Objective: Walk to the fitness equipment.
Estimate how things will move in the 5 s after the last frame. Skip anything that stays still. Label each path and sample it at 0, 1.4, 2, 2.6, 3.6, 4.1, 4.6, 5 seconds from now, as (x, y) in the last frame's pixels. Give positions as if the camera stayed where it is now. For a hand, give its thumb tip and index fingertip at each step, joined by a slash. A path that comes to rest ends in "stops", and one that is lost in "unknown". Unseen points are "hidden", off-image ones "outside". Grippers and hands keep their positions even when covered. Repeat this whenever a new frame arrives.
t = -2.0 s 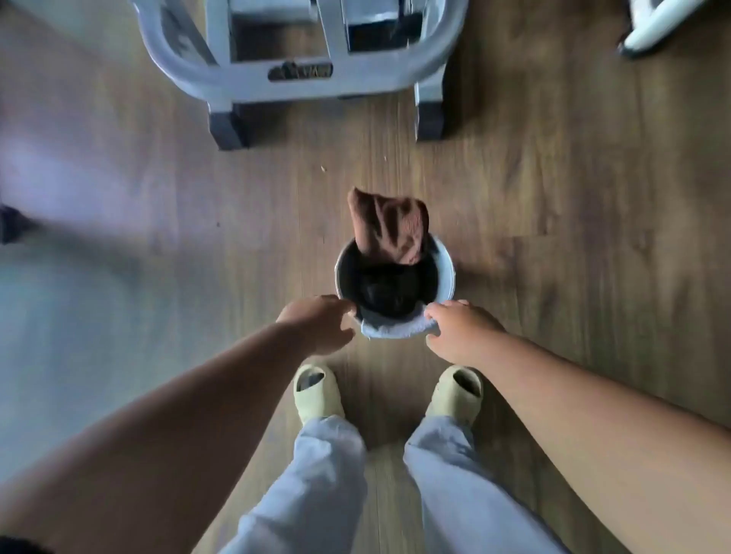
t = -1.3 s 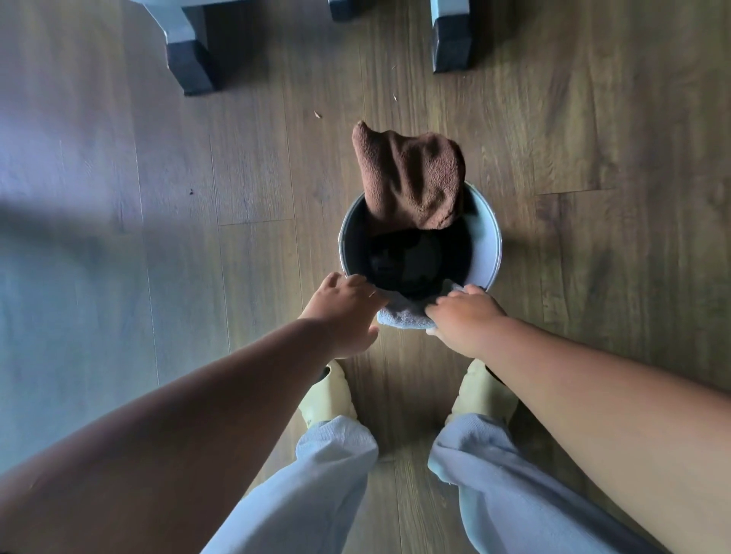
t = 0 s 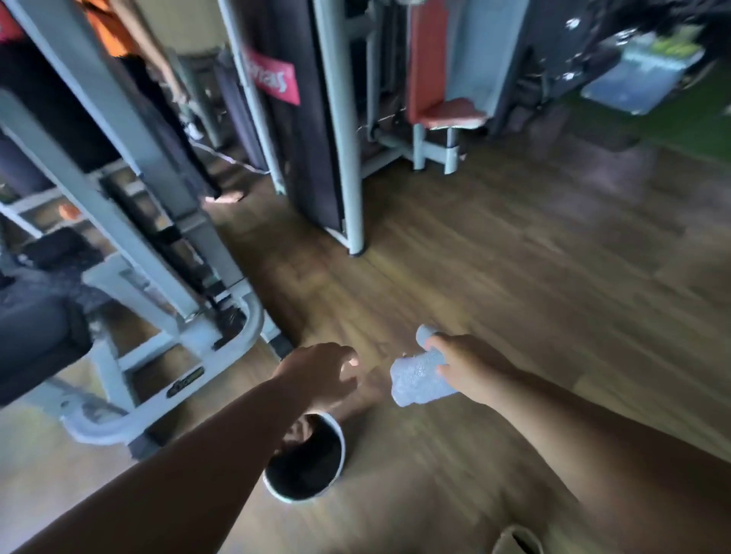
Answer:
small gray towel: (421, 375) outside outside outside outside outside outside outside
left hand: (363, 375)/(361, 357) (714, 126)/(705, 124) outside outside outside outside outside outside
right hand: (442, 365)/(429, 349) outside outside outside outside outside outside outside

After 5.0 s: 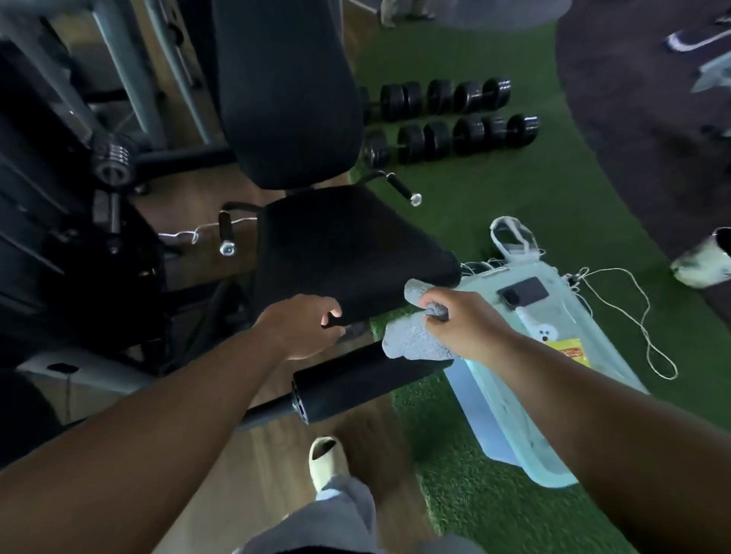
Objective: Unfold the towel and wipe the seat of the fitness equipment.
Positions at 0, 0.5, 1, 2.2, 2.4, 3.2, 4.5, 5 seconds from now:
small gray towel: (416, 331) (382, 257) (403, 226) (392, 209) (398, 252) (400, 253) (409, 246) (392, 225)
left hand: (344, 327)/(341, 313) (357, 270)/(351, 254) (412, 252)/(392, 231) (382, 227)/(377, 232) (383, 265)/(376, 265) (336, 249)/(317, 239) (329, 249)/(315, 238) (320, 238)/(304, 225)
right hand: (432, 315)/(419, 303) (395, 242)/(383, 228) (409, 200)/(416, 195) (442, 229)/(439, 227) (437, 262)/(432, 257) (372, 260)/(373, 237) (397, 244)/(387, 228) (384, 231)/(372, 219)

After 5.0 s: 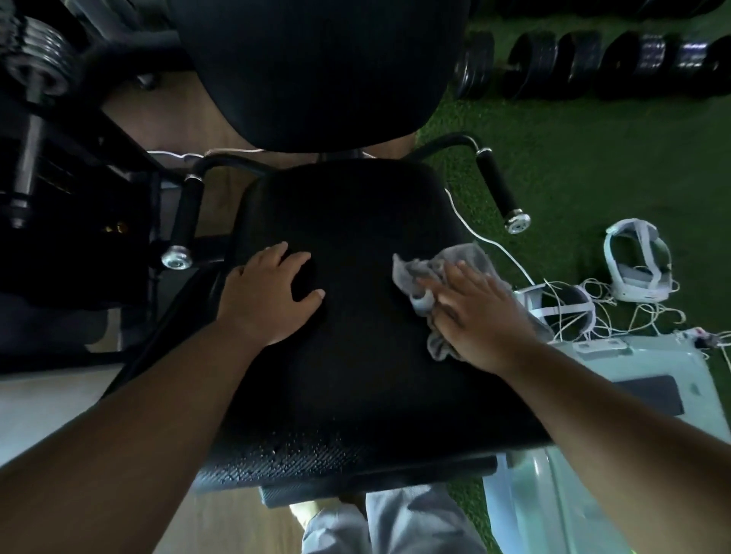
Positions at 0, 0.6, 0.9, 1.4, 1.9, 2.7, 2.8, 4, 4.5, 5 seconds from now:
small gray towel: (457, 295) (418, 229) (409, 266) (432, 249) (406, 185) (408, 204) (392, 185) (277, 195) (280, 208) (316, 249)
left hand: (319, 287)/(302, 248) (319, 259)/(305, 229) (317, 259)/(304, 229) (317, 258)/(305, 229) (316, 257)/(304, 230) (317, 254)/(305, 229) (317, 254)/(305, 229) (274, 269)/(251, 239) (275, 272)/(252, 252) (273, 273)/(254, 255)
right hand: (438, 305)/(424, 268) (411, 237)/(402, 207) (401, 283)/(378, 249) (408, 256)/(402, 218) (372, 203)/(371, 172) (387, 204)/(378, 181) (363, 190)/(363, 165) (250, 214)/(241, 194) (280, 229)/(261, 214) (300, 269)/(283, 240)

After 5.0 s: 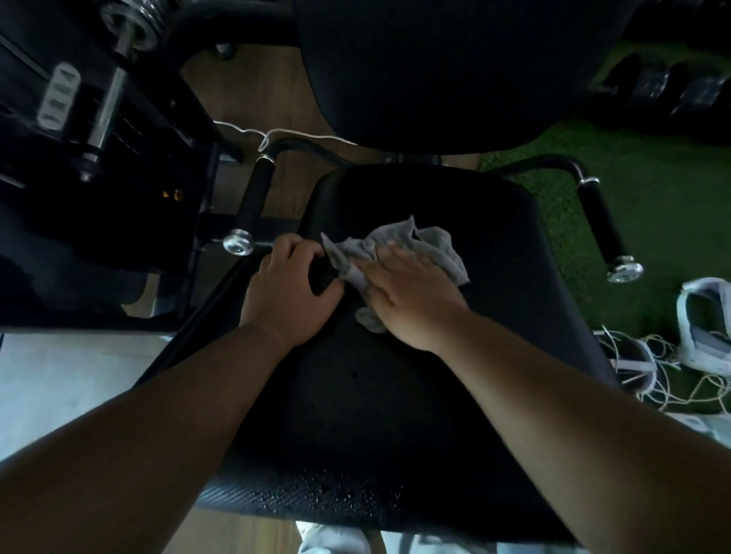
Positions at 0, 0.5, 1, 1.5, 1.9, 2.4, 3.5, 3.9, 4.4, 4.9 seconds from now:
small gray towel: (394, 263) (361, 308) (358, 252) (369, 254) (382, 317) (323, 270) (324, 324) (280, 388) (280, 470) (259, 484)
left hand: (342, 281)/(324, 256) (320, 250)/(326, 232) (420, 252)/(394, 222) (427, 269)/(407, 225) (432, 350)/(436, 301) (329, 268)/(298, 241) (315, 339)/(299, 285) (279, 389)/(256, 331) (315, 535)/(327, 435) (348, 534)/(319, 409)
right hand: (373, 281)/(358, 245) (363, 283)/(345, 249) (474, 301)/(481, 257) (477, 297)/(485, 254) (477, 299)/(484, 255) (477, 299)/(485, 256) (497, 378)/(502, 326) (507, 416)/(512, 361) stops

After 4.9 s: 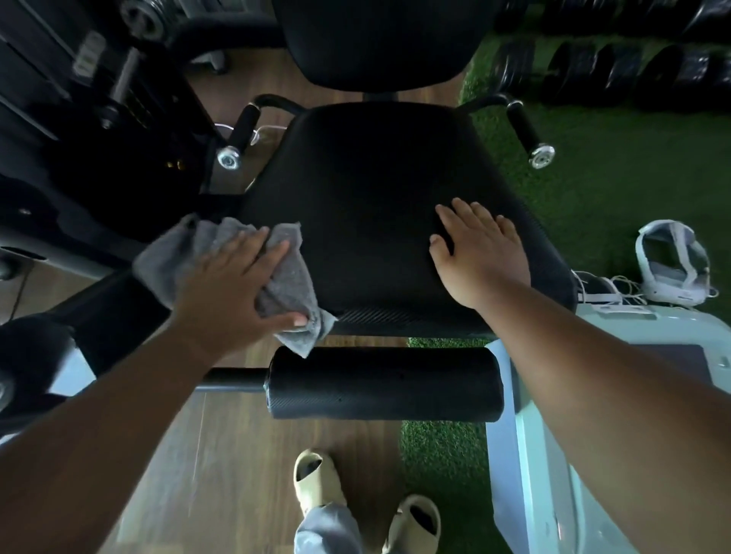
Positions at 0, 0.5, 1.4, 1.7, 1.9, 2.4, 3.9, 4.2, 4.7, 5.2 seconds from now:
small gray towel: (246, 278) (330, 262) (371, 217) (424, 192) (439, 168) (461, 161) (556, 286) (492, 328) (497, 330) (482, 327)
left hand: (316, 312)/(292, 236) (392, 285)/(369, 210) (303, 191)/(301, 175) (313, 200)/(300, 172) (316, 196)/(303, 166) (314, 199)/(301, 164) (286, 249)/(291, 220) (280, 237)/(289, 226) (277, 240)/(287, 209) (270, 241)/(283, 219)
right hand: (439, 234)/(445, 203) (450, 234)/(445, 204) (395, 202)/(408, 159) (388, 194)/(384, 168) (398, 163)/(408, 144) (416, 171)/(415, 146) (552, 289)/(551, 263) (419, 314)/(437, 271) (452, 315)/(473, 274) (444, 317)/(463, 278)

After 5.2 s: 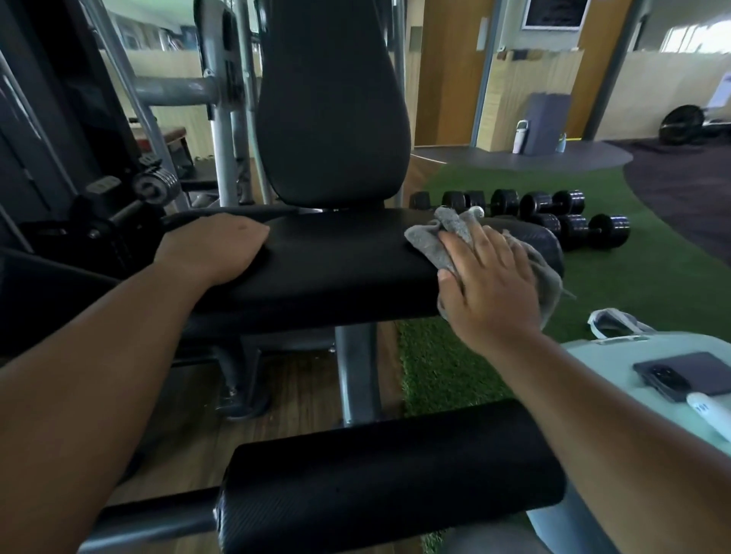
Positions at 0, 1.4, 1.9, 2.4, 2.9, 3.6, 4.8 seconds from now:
small gray towel: (482, 260) (359, 270) (306, 271) (238, 270) (232, 249) (288, 239) (286, 222)
left hand: (257, 224)/(267, 232) (417, 314)/(375, 220) (347, 328)/(315, 233) (275, 303)/(222, 238) (265, 228)/(210, 238) (309, 222)/(294, 214) (309, 205)/(265, 219)
right hand: (442, 265)/(447, 230) (427, 210)/(419, 230) (424, 216)/(418, 228) (426, 219)/(419, 222) (428, 222)/(420, 226) (405, 216)/(399, 209) (352, 204)/(362, 199)

